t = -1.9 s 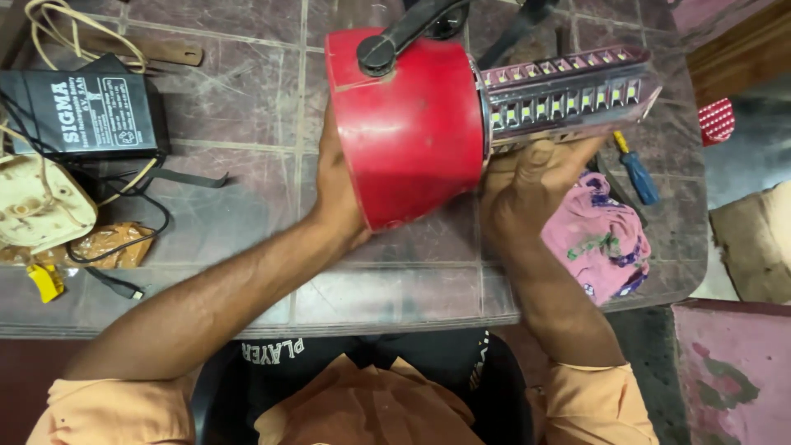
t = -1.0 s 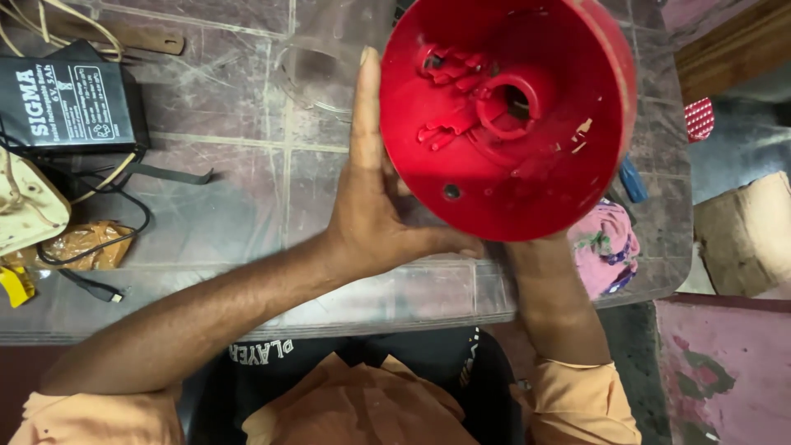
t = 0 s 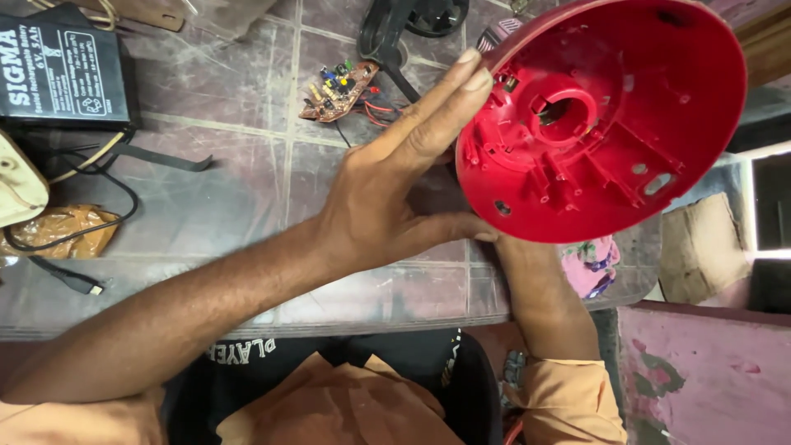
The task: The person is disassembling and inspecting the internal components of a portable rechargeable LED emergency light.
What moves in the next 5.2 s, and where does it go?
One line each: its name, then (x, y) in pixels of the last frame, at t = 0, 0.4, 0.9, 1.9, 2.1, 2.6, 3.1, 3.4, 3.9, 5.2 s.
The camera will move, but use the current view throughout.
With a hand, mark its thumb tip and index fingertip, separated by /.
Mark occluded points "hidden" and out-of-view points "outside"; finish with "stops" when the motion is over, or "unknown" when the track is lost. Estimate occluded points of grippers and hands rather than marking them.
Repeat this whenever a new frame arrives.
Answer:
red lantern housing with black handle: (596, 121) (597, 115) (595, 115) (601, 153) (605, 158) (603, 175) (572, 137) (530, 129) (385, 61) (284, 98)
chrome LED column: (499, 35) hidden hidden (542, 33) (557, 29) (560, 35) (540, 17) (566, 8) (558, 72) (505, 85)
left hand: (493, 242)/(477, 86) (494, 234)/(479, 79) (490, 235)/(476, 81) (505, 242)/(517, 131) (506, 246)/(519, 144) (514, 262)/(539, 186) (487, 219)/(488, 93) (479, 169)/(449, 40) (348, 13)/outside outside
right hand: (531, 170)/(500, 130) (526, 173)/(489, 140) (507, 170)/(467, 147) (555, 114)/(497, 85) (568, 115)/(509, 82) (536, 128)/(496, 96) (578, 129)/(531, 75) (585, 133)/(543, 70) (640, 128)/(561, 62) (595, 124)/(517, 79)

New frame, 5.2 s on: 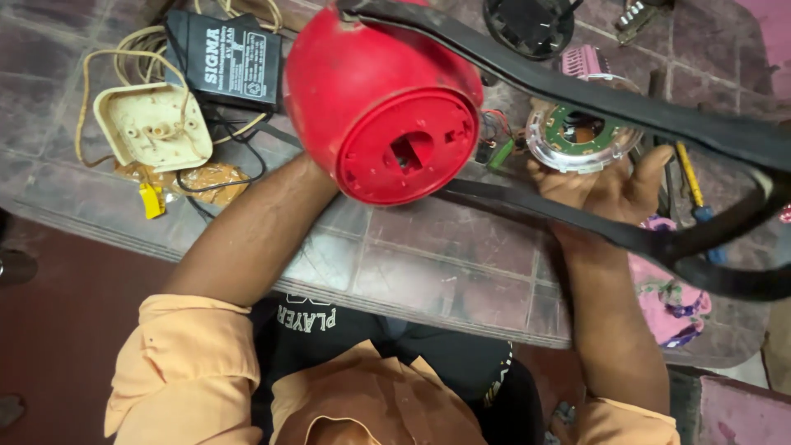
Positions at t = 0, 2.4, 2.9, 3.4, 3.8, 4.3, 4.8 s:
chrome LED column: (583, 111) (581, 114) (580, 120) (576, 121) (536, 139) (498, 171) (486, 162)
clear plastic lantern cover: (440, 4) (440, 4) (440, 16) (415, 12) (407, 35) stops
right hand: (672, 154)/(597, 109) (658, 151)/(605, 96) (659, 158)/(613, 100) (653, 158)/(610, 102) (586, 168)/(538, 122) (474, 205)/(502, 161) (483, 222)/(482, 178)

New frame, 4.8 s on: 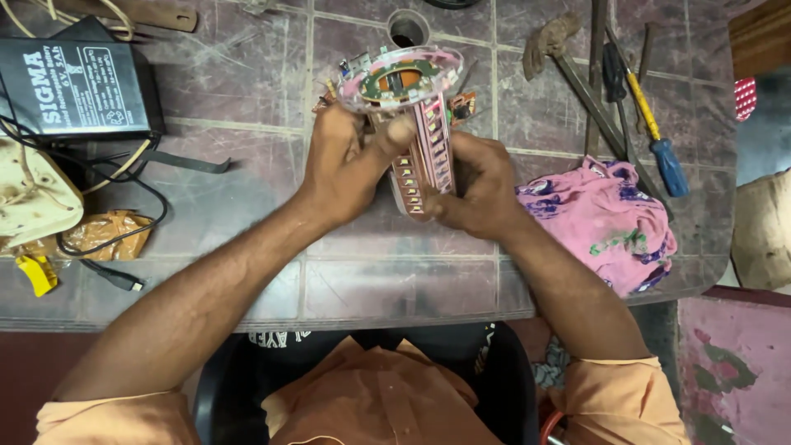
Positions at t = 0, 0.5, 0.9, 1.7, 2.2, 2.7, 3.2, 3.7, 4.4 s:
chrome LED column: (414, 136) (427, 117) (430, 118) (449, 114) (491, 73) (477, 72) (482, 78) (499, 84) (447, 163)
left hand: (409, 131)/(418, 111) (410, 124)/(410, 104) (416, 130)/(409, 105) (403, 102)/(356, 23) (438, 136)/(403, 57) (415, 127)/(373, 110) (427, 140)/(392, 115) (445, 163)/(415, 138) (465, 221)/(455, 132)
right hand: (423, 206)/(419, 148) (482, 132)/(436, 140) (487, 131)/(444, 148) (519, 119)/(444, 124) (568, 105)/(518, 88) (524, 109)/(507, 83) (530, 105)/(516, 78) (549, 102)/(516, 83) (421, 203)/(473, 134)

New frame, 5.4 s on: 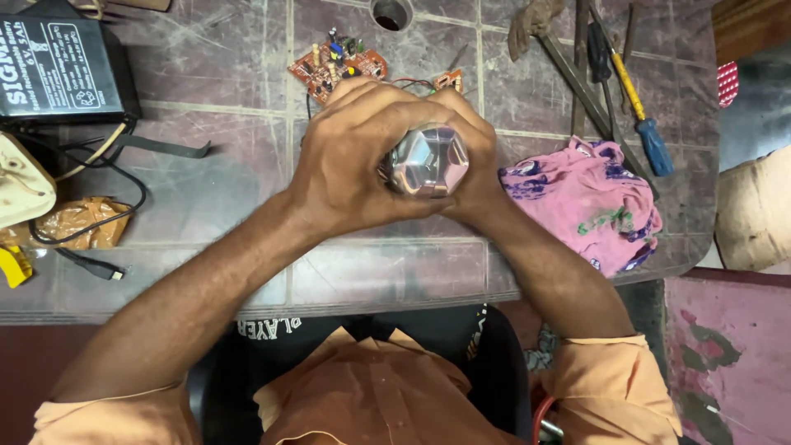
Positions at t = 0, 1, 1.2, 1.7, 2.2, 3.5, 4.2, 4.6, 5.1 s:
chrome LED column: (426, 158) (405, 96) (415, 96) (414, 105) (417, 103) (271, 28) (288, 5) (338, 5) (359, 47)
small circuit board with wires: (334, 67) (334, 67) (334, 67) (334, 67) (334, 67) (334, 67) outside outside outside
green-handled screwdriver: hidden hidden hidden hidden hidden (552, 47) hidden hidden outside
left hand: (443, 193)/(442, 112) (424, 156)/(401, 58) (418, 167)/(398, 79) (418, 161)/(397, 86) (421, 156)/(390, 81) outside outside (376, 70)/outside (373, 74)/outside
right hand: (390, 175)/(404, 119) (381, 167)/(404, 108) (382, 161)/(404, 107) (386, 156)/(409, 101) (385, 157)/(403, 102) (568, 30)/(580, 8) outside outside outside

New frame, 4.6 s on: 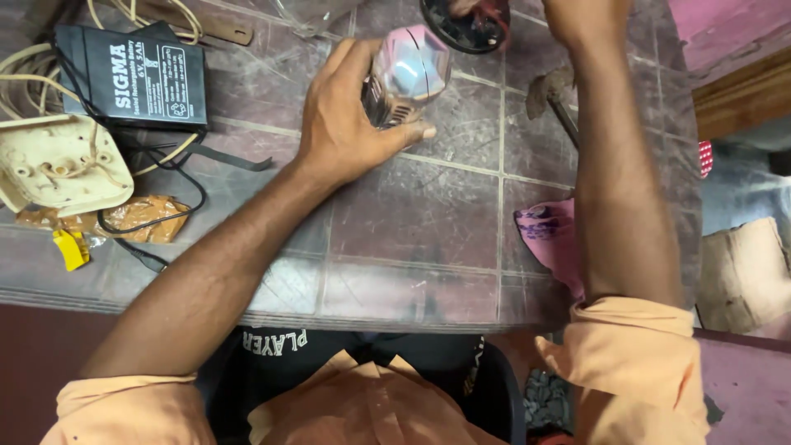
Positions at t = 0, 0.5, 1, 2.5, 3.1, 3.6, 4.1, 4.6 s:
chrome LED column: (405, 77) (416, 110) (419, 113) (438, 138) (442, 134) (440, 132) (452, 130) (451, 146)
green-handled screwdriver: hidden (621, 32) (570, 45) (504, 42) (482, 66) (481, 69) (537, 67) (555, 56)
left hand: (428, 130)/(385, 53) (422, 132)/(403, 70) (426, 140)/(410, 76) (440, 176)/(438, 102) (439, 180)/(439, 97) (437, 179)/(435, 93) (446, 188)/(441, 100) (440, 188)/(446, 113)
right hand: outside (651, 21)/outside (588, 49)/(582, 29) (461, 47)/(489, 38) (486, 33)/(476, 49) (495, 33)/(493, 38) (557, 30)/(542, 38) (600, 24)/(592, 32)

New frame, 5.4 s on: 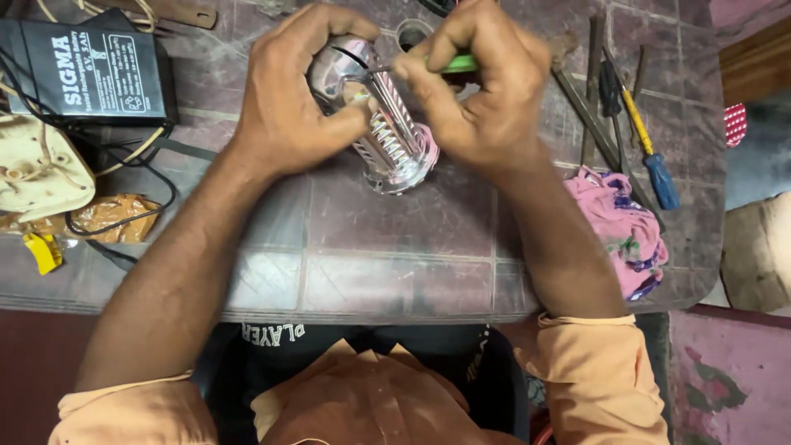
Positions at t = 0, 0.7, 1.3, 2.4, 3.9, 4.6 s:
chrome LED column: (374, 117) (385, 135) (381, 137) (374, 130) (393, 127) (415, 115)
green-handled screwdriver: (455, 63) (467, 154) (577, 194) (446, 189) (449, 173) (475, 158)
left hand: (367, 106)/(363, 46) (405, 102)/(403, 54) (379, 85)/(392, 30) (371, 76)/(380, 58) (392, 90)/(395, 33) (401, 107)/(411, 27)
right hand: (420, 37)/(458, 39) (427, 140)/(432, 124) (490, 174)/(493, 164) (459, 204)/(460, 192) (482, 210)/(459, 180) (487, 177)/(480, 158)

